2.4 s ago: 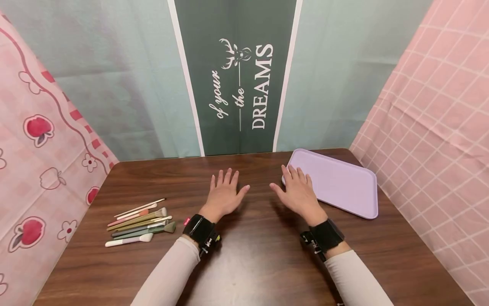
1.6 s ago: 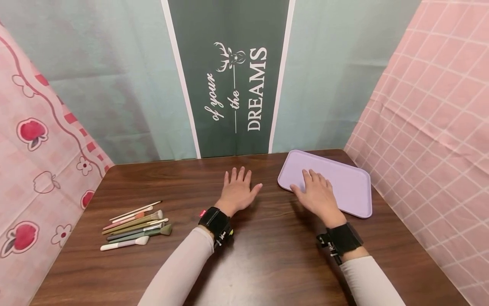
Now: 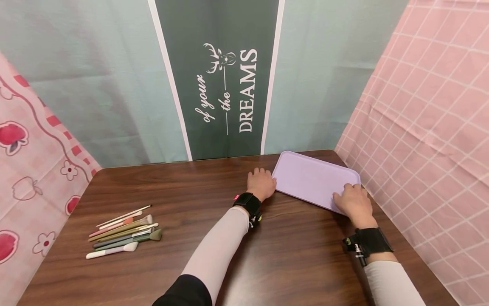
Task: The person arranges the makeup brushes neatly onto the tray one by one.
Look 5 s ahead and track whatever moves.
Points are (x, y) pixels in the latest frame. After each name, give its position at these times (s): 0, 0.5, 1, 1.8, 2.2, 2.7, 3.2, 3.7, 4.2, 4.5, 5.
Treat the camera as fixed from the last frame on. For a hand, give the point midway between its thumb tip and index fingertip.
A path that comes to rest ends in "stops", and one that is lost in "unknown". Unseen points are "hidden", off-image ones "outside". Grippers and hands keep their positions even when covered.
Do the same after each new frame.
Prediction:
lavender plastic tray: (316, 181) (317, 183) (316, 183) (309, 187) (303, 189) (297, 191) (291, 194) (283, 196) (275, 198) (270, 198) (264, 199)
left hand: (276, 177) (279, 177) (275, 177) (268, 185) (262, 188) (256, 193) (249, 198) (241, 204) (232, 209) (227, 211) (221, 214)
right hand: (349, 193) (369, 203) (369, 208) (362, 212) (357, 214) (352, 213) (346, 213) (339, 212) (330, 214) (326, 211) (322, 210)

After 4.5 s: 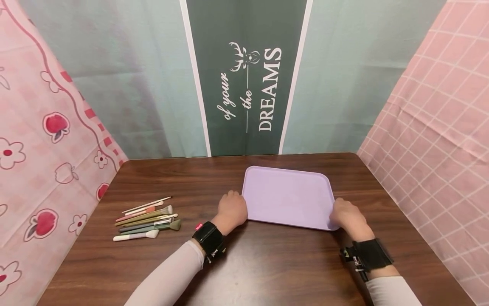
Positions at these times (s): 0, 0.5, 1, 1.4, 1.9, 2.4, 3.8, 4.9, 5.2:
lavender plastic tray: (288, 198) (282, 198) (276, 199) (271, 200) (265, 202) (261, 203) (253, 205) stops
left hand: (244, 207) (239, 210) (232, 214) (226, 216) (220, 219) (216, 221) (207, 226) (198, 219) (184, 218)
right hand: (346, 215) (342, 214) (334, 213) (329, 213) (322, 216) (318, 217) (310, 220) stops

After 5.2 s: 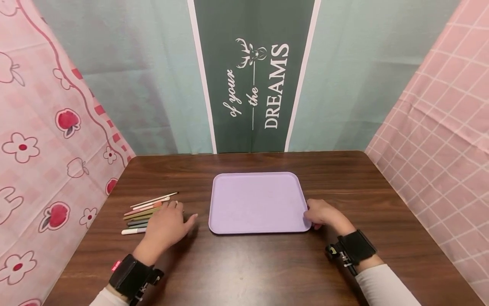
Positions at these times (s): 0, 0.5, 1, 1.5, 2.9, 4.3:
white makeup brush: (142, 230) (142, 230) (142, 230) (142, 230) (148, 231) (174, 217)
left hand: (190, 214) (171, 220) (155, 227) (149, 233) (144, 235) (169, 226)

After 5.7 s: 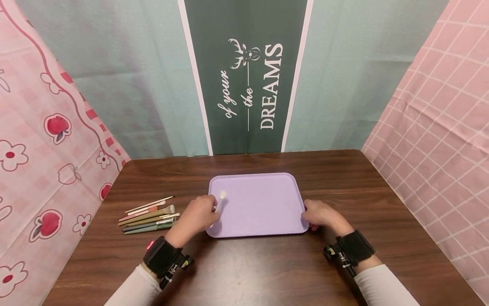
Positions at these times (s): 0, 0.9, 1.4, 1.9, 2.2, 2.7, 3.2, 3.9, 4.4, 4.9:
white makeup brush: (219, 209) (254, 199) (265, 198) (279, 199) (284, 199) (288, 198) (290, 198) stops
left hand: (220, 214) (256, 202) (267, 204) (282, 205) (288, 205) (293, 206) stops

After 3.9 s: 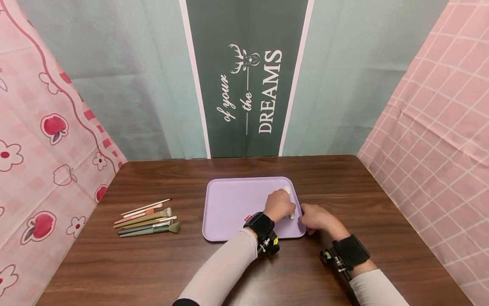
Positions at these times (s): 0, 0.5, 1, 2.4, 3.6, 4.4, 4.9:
left hand: (295, 210) (295, 210) (292, 208) (249, 207) (205, 212) (172, 224) (159, 226)

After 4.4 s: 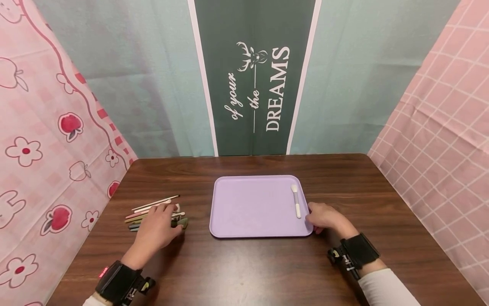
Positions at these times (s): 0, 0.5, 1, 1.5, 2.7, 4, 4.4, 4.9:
green makeup brush: (173, 224) (173, 224) (173, 224) (173, 224) (160, 230) (182, 223) (193, 219) (202, 217)
left hand: (180, 220) (168, 222) (164, 228) (163, 233) (162, 234) (186, 224) (194, 223) (205, 219)

